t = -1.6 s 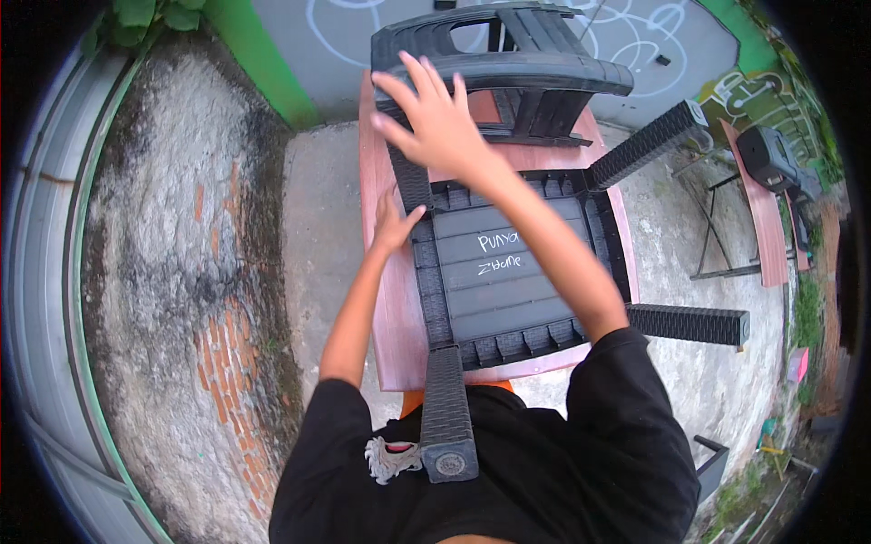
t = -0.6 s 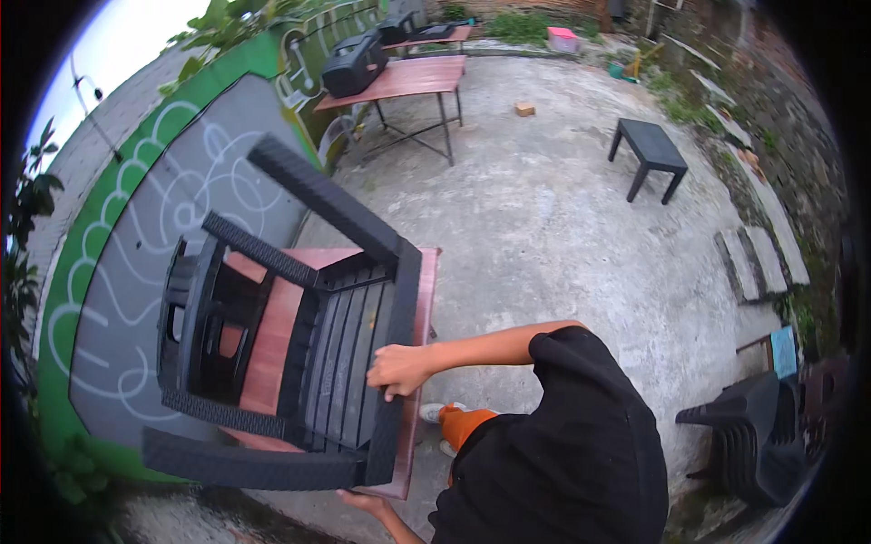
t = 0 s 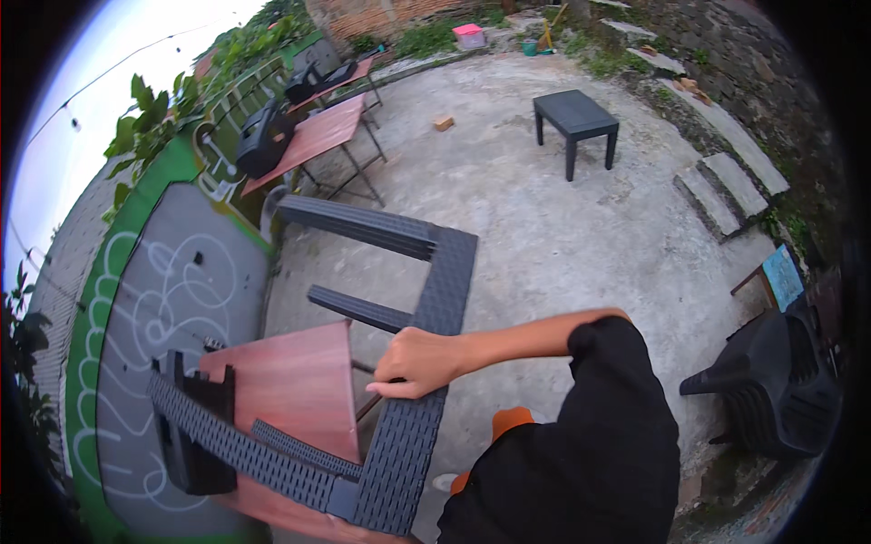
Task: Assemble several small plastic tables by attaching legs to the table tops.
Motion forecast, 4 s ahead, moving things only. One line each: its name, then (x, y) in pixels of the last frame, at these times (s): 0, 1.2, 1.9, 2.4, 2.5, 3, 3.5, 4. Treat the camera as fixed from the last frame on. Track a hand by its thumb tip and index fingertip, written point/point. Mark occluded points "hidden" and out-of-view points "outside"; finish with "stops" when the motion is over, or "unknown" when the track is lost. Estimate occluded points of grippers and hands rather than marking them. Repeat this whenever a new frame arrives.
black plastic table with white specks: (401, 374) (654, 213) (645, 221) (651, 206) (650, 204) (654, 194) (660, 205) (653, 195)
left hand: (358, 495)/(332, 498) (604, 176)/(610, 188) (620, 175)/(615, 187) (614, 168)/(612, 180) (608, 169)/(607, 183) (624, 159)/(619, 174) (636, 183)/(627, 198) (529, 208)/(527, 215)
right hand: (380, 387)/(407, 378) (670, 208)/(673, 229) (659, 198)/(659, 212) (676, 254)/(678, 270) (673, 251)/(674, 269) (673, 245)/(671, 258) (682, 278)/(677, 294) (639, 240)/(651, 234)

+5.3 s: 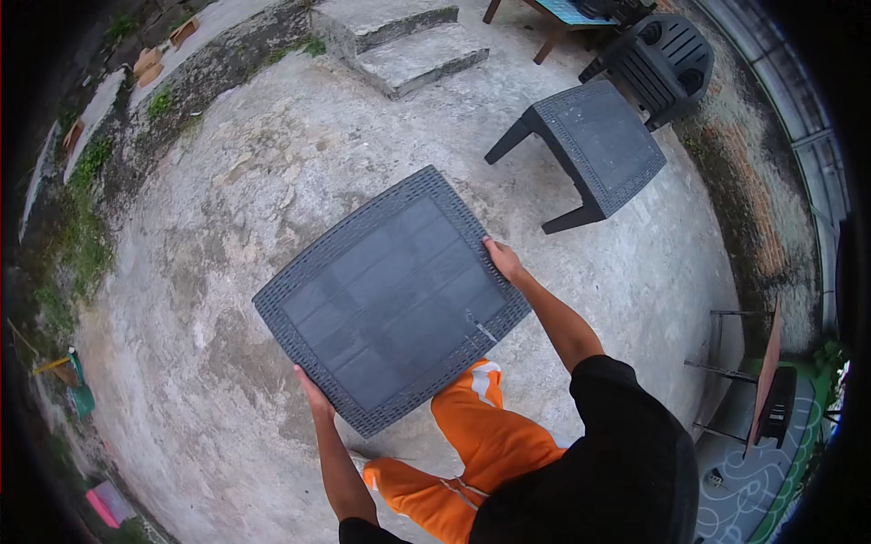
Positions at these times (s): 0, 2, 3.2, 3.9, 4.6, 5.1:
black plastic table with white specks: (599, 147) (599, 147) (599, 147) (599, 147) (599, 147) (568, 164)
black plastic table: (392, 296) (211, 429) stops
left hand: (294, 369)/(314, 356) (353, 473)/(351, 465) (700, 336)/(696, 335) (701, 415)/(696, 415) (671, 351)/(661, 350) (605, 213)/(587, 221)
right hand: (484, 238)/(486, 247) (536, 480)/(534, 473) (641, 431)/(637, 432) (683, 396)/(674, 394) (717, 240)/(712, 238) (626, 139)/(612, 137)

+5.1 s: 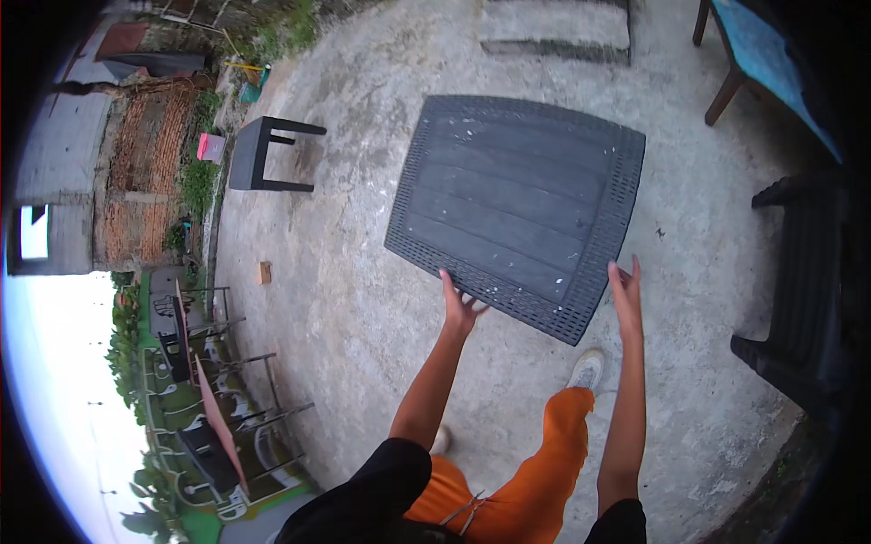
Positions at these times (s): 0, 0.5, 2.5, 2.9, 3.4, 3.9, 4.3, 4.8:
black plastic table with white specks: (514, 211) (512, 201) hidden hidden hidden hidden (148, 305) (148, 305)
left hand: (444, 270)/(458, 269) (433, 257)/(447, 251) (290, 334)/(296, 329) (227, 300)/(232, 301) (199, 279)/(203, 279) (180, 317)/(179, 318) (190, 322)/(186, 326) (178, 319)/(174, 324)
right hand: (611, 265)/(630, 257) (595, 247)/(613, 236) (242, 221)/(247, 220) (248, 213)/(253, 212) (230, 222)/(233, 222) (182, 270)/(185, 270) (174, 282)/(177, 283) (166, 302)/(169, 304)

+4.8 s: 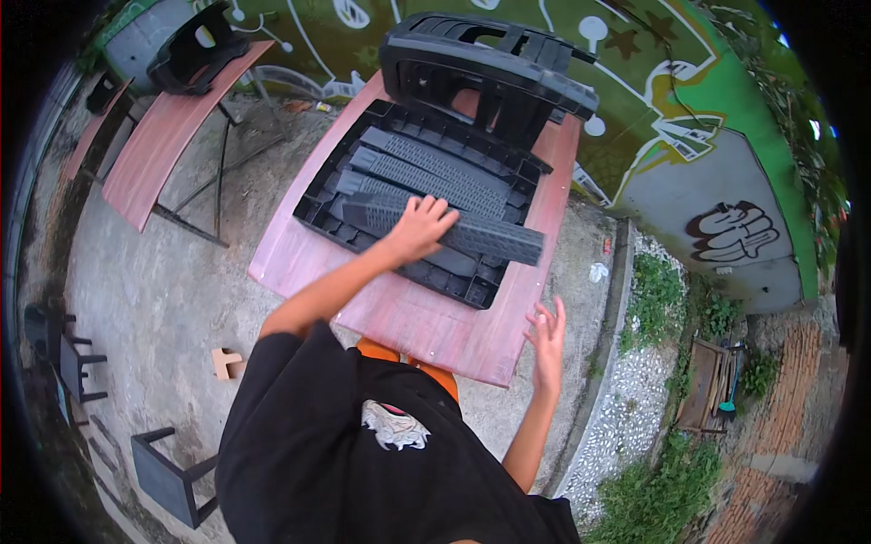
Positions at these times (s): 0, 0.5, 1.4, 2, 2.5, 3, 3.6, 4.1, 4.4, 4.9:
black woven-pattern table leg: (446, 228) (559, 346) (558, 315) (562, 258) (560, 244) (557, 233) (559, 231) (558, 237) (566, 264) (547, 246)
left hand: (438, 247)/(457, 218) (520, 354)/(560, 323) (523, 335)/(546, 291) (498, 291)/(533, 274) (497, 292)/(526, 263) (498, 289)/(524, 259) (503, 288)/(524, 260) (496, 290)/(528, 257) (498, 297)/(532, 270) (487, 290)/(521, 263)
right hand: (542, 315)/(548, 302) (620, 415)/(659, 370) (562, 322)/(593, 308) (532, 259)/(562, 257) (516, 256)/(547, 246) (518, 239)/(557, 231) (521, 239)/(559, 231) (518, 245)/(559, 237) (524, 265)/(558, 264) (505, 256)/(539, 252)

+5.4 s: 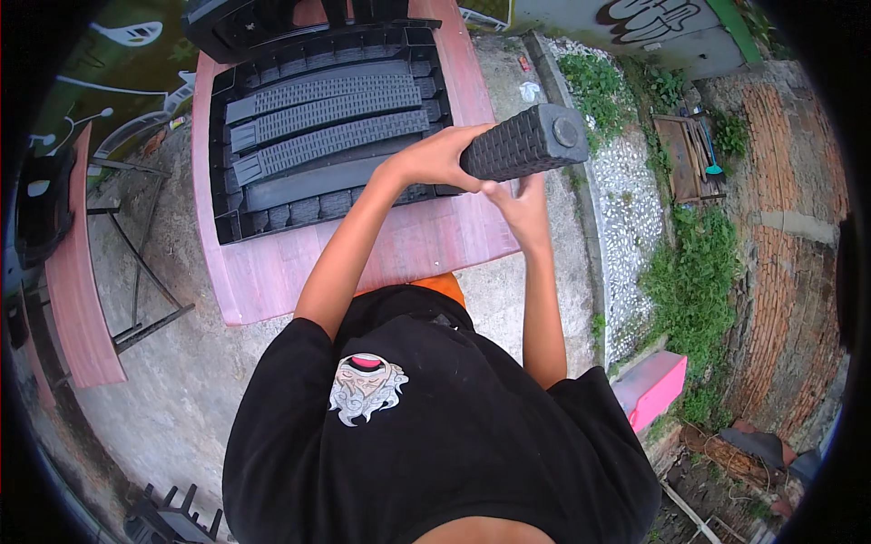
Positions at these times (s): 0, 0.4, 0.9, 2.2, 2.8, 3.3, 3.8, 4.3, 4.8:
black woven-pattern table leg: (520, 146) (500, 155) (495, 167) stops
black woven-pattern table leg: (331, 146) (331, 146) (331, 145) (140, 182) (118, 190) (130, 245) (133, 240) (147, 267) (143, 260)
left hand: (481, 188)/(507, 135) (473, 199)/(485, 137) (322, 163)/(322, 129) (199, 221)/(180, 189) (158, 231)/(126, 198) (150, 243)/(117, 225) (144, 229)/(116, 260) (158, 249)/(127, 249) (148, 250)/(117, 251)
right hand: (485, 179)/(525, 137) (542, 179)/(570, 127) (428, 229)/(421, 209) (120, 224)/(104, 172) (109, 241)/(106, 179) (181, 177)/(186, 134) (298, 213)/(296, 200) (221, 256)/(216, 213) (252, 217)/(242, 185)

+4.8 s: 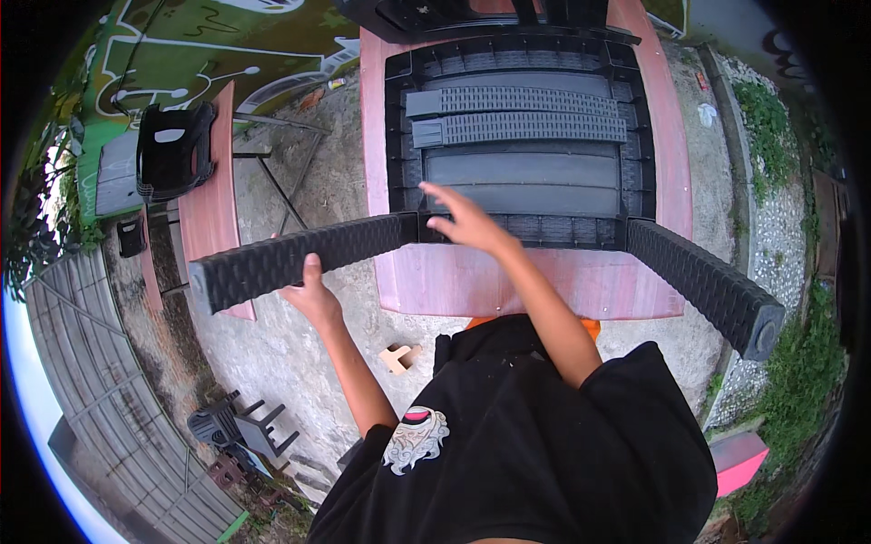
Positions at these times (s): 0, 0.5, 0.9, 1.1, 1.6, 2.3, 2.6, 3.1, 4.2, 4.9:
black woven-pattern table leg: (308, 256) (314, 260) (298, 199) (312, 191) (316, 216) (350, 163) (358, 187) (348, 188) (298, 246) (303, 275)
left hand: (315, 251)/(275, 240) (336, 250)/(289, 236) (313, 203)/(286, 199) (323, 192)/(294, 186) (317, 230)/(302, 217) (357, 221)/(327, 197) (368, 238)/(335, 223) (383, 228)/(347, 203) (366, 214)/(336, 204) (360, 234)/(331, 224)
right hand: (433, 222)/(425, 186) (403, 245)/(386, 204) (389, 242)/(389, 204) (392, 239)/(395, 199) (400, 240)/(400, 203) (407, 239)/(413, 205) (416, 237)/(407, 202) (140, 411)/(120, 329) (230, 292)/(223, 278) (249, 303)/(247, 293)

